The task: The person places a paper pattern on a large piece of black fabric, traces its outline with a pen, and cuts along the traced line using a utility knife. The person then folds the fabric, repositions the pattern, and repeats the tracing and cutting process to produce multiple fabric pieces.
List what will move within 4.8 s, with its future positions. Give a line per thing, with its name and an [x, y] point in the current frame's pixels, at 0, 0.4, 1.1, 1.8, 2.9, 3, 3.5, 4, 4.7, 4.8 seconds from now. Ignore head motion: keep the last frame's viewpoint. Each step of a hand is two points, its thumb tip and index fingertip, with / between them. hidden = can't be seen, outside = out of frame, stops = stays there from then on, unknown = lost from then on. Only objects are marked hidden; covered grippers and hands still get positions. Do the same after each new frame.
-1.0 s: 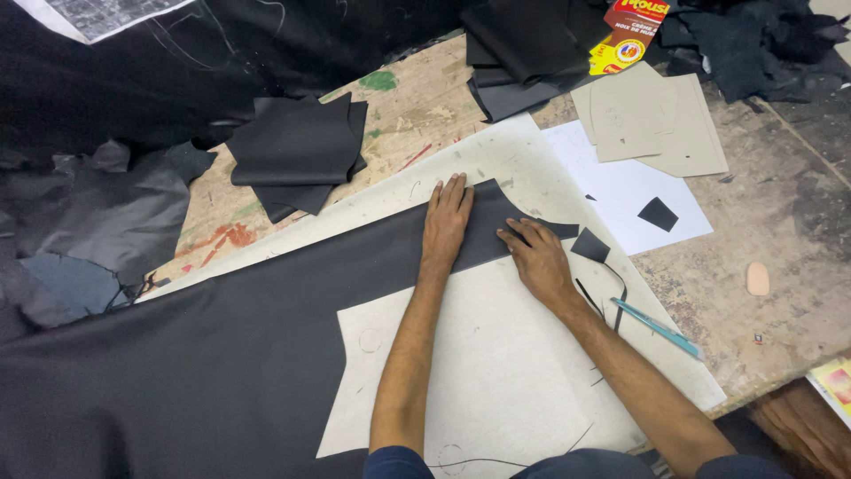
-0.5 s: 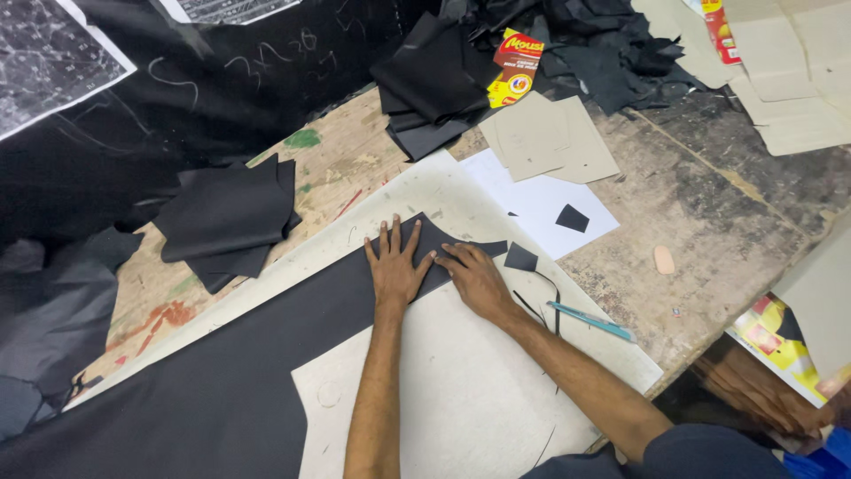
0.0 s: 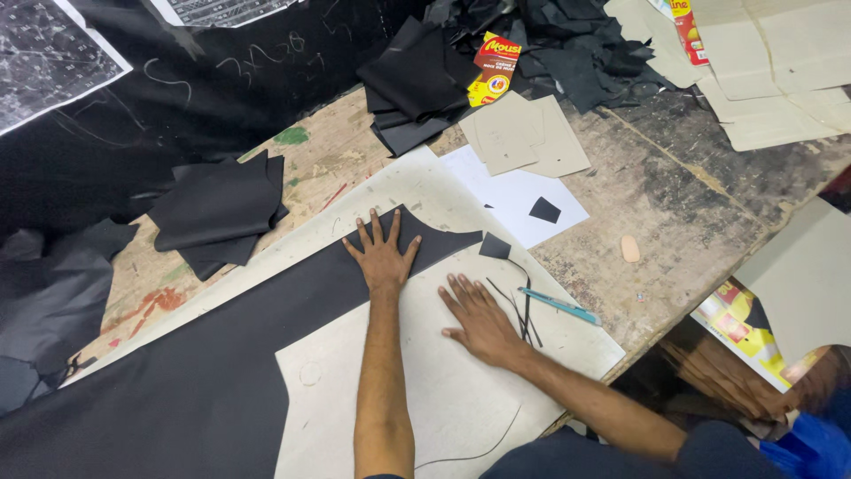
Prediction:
teal utility knife: [558, 306] [558, 306] [545, 289] [537, 115] [522, 127] [525, 131] [601, 167] [640, 165] [572, 231] [569, 222]
yellow printed cardboard pattern: [509, 134] [509, 134] [509, 134] [503, 133] [485, 152] [489, 152] [557, 189] [551, 204] [553, 202] [545, 204]
large beige cardboard pattern: [551, 140] [551, 140] [551, 140] [541, 137] [506, 141] [510, 141] [579, 190] [597, 182] [593, 174] [593, 174]
right hand: [439, 331]/[439, 284] [496, 385]/[481, 356] [559, 292]/[545, 283] [513, 106]/[531, 100] [489, 135]/[505, 129] [492, 138]/[505, 129] [584, 172]/[593, 164] [611, 167]/[614, 161] [578, 227]/[562, 210] [584, 218]/[564, 211]

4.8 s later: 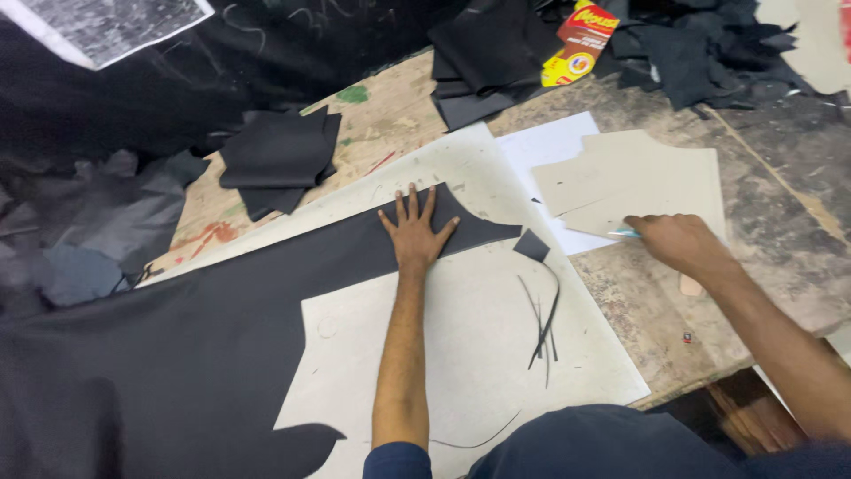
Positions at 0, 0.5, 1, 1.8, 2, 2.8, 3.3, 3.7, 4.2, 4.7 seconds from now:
teal utility knife: [628, 233] [640, 238] [624, 203] [620, 194] [511, 206] [453, 219] [454, 226] [470, 234] [618, 195] [653, 199]
yellow printed cardboard pattern: [605, 208] [616, 206] [573, 191] [550, 184] [454, 214] [419, 229] [418, 229] [422, 231] [547, 178] [547, 178]
left hand: [460, 220]/[433, 183] [461, 217]/[433, 183] [462, 219]/[433, 185] [462, 221]/[430, 187] [437, 212]/[423, 191] [398, 225]/[384, 209] [400, 231]/[390, 212] [395, 234]/[391, 218] [394, 233]/[390, 212] [422, 242]/[390, 213]
right hand: [646, 233]/[625, 219] [642, 246]/[637, 216] [635, 187]/[621, 183] [587, 202]/[591, 196] [485, 217]/[486, 176] [447, 233]/[439, 206] [448, 238]/[441, 212] [458, 241]/[459, 208] [601, 193]/[629, 166] [623, 201]/[662, 181]

